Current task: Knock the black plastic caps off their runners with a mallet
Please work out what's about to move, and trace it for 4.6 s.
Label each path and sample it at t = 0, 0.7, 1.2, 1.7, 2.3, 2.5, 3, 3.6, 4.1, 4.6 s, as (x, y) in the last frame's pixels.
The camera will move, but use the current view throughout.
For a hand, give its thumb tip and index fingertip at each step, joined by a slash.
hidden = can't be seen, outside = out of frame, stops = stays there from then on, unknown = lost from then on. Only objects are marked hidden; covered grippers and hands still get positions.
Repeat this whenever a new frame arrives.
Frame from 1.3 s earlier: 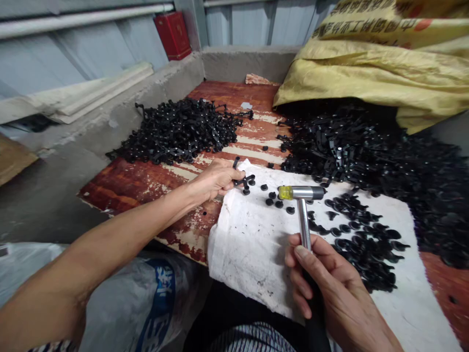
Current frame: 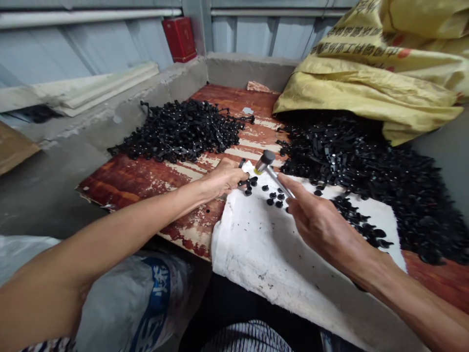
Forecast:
mallet with yellow tip and black handle: (287, 193) (311, 226) (305, 240) (303, 239) (303, 238) (304, 238) (304, 237) (303, 236) (303, 238) (299, 194)
right hand: (290, 204)/(273, 173) (306, 224)/(302, 202) (306, 240)/(300, 218) (306, 240)/(299, 219) (306, 240)/(299, 217) (305, 239)/(298, 217) (307, 241)/(299, 218) (305, 238)/(298, 217) (307, 241)/(297, 218) (295, 202)/(283, 170)

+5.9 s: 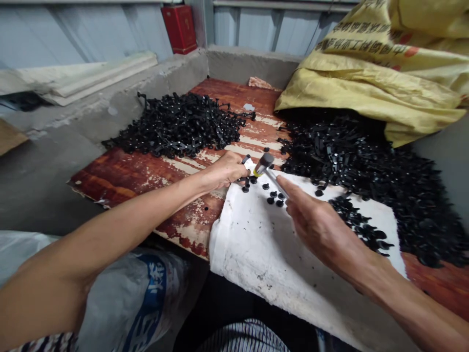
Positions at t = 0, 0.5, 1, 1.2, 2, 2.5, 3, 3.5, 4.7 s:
mallet with yellow tip and black handle: (286, 194) (292, 195) (331, 245) (328, 248) (327, 248) (330, 203) (306, 204) hidden (337, 248)
black cross-shaped plastic runner: (244, 176) (244, 174) (254, 194) (256, 194) (255, 194) (257, 193) (255, 193) (256, 194) (260, 213)
left hand: (249, 174)/(248, 175) (251, 171)/(248, 173) (263, 186)/(254, 194) (264, 186)/(255, 195) (261, 186)/(254, 196) (263, 186)/(255, 193) (264, 187)/(253, 192) (263, 187)/(255, 194) (268, 205)/(266, 214)
right hand: (290, 203)/(281, 173) (294, 203)/(284, 175) (333, 247)/(324, 218) (332, 248)/(322, 222) (331, 247)/(319, 221) (320, 211)/(311, 174) (303, 215)/(299, 181) unknown

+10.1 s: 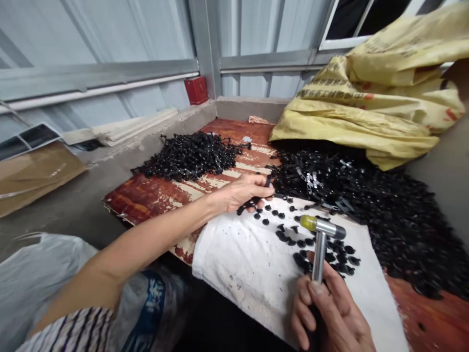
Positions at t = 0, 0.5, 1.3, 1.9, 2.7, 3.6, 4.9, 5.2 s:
mallet with yellow tip and black handle: hidden (316, 275) (316, 275) (316, 275) (316, 274) (301, 264) (278, 235) (308, 243)
black cross-shaped plastic runner: (256, 198) (236, 214) (236, 216) (235, 217) (236, 217) (238, 221) (238, 223) (236, 216)
left hand: (276, 193)/(270, 192) (253, 213)/(249, 209) (251, 212)/(247, 210) (250, 212)/(246, 211) (250, 212)/(246, 211) (251, 214)/(246, 212) (250, 214)/(245, 214) (246, 209)/(244, 216)

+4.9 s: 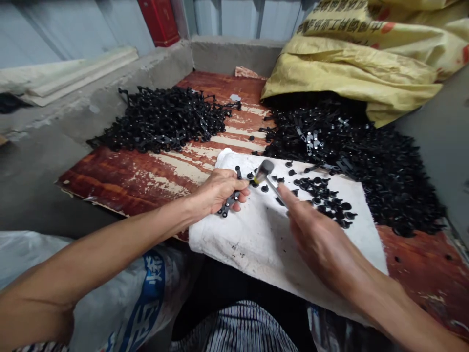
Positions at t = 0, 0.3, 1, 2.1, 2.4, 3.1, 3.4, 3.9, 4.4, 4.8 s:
mallet with yellow tip and black handle: (283, 201) (322, 207) (305, 231) (308, 224) (297, 185) (274, 186) (289, 193) (303, 213) (312, 223) (314, 229)
black cross-shaped plastic runner: (234, 195) (232, 187) (242, 185) (243, 186) (242, 185) (242, 185) (261, 205) (258, 204) (246, 190) (244, 191)
left hand: (247, 184)/(242, 184) (242, 178)/(241, 186) (245, 179)/(238, 190) (245, 178)/(236, 186) (245, 180)/(235, 187) (243, 180)/(234, 187) (262, 204)/(249, 214) (265, 193)/(259, 205) (259, 178)/(255, 189) (252, 177)/(252, 189)
right hand: (294, 218)/(280, 180) (311, 214)/(311, 178) (306, 231)/(301, 207) (303, 227)/(297, 197) (292, 201)/(280, 163) (287, 198)/(267, 169) (269, 192)/(271, 193) (286, 205)/(285, 215) (292, 217)/(281, 222) (300, 225)/(295, 231)

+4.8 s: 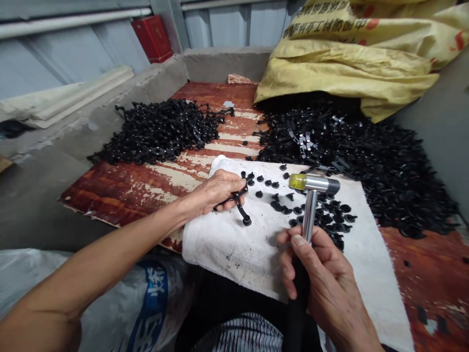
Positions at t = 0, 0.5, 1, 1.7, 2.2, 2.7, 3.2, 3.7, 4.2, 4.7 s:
mallet with yellow tip and black handle: (307, 236) (307, 235) (306, 234) (278, 196) (297, 191) (283, 196) (277, 200) (309, 198) (291, 206) (297, 218)
black cross-shaped plastic runner: (237, 197) (237, 196) (236, 196) (235, 196) (234, 196) (240, 207) (247, 222) (259, 212) (252, 201) (231, 182)
right hand: (291, 232)/(288, 238) (290, 232)/(287, 238) (290, 233)/(286, 237) (291, 212)/(274, 173) (291, 205)/(279, 163) (286, 203)/(269, 178) (256, 198)/(269, 205) (279, 188)/(289, 205) (267, 199)/(266, 203) (278, 211)/(273, 204)

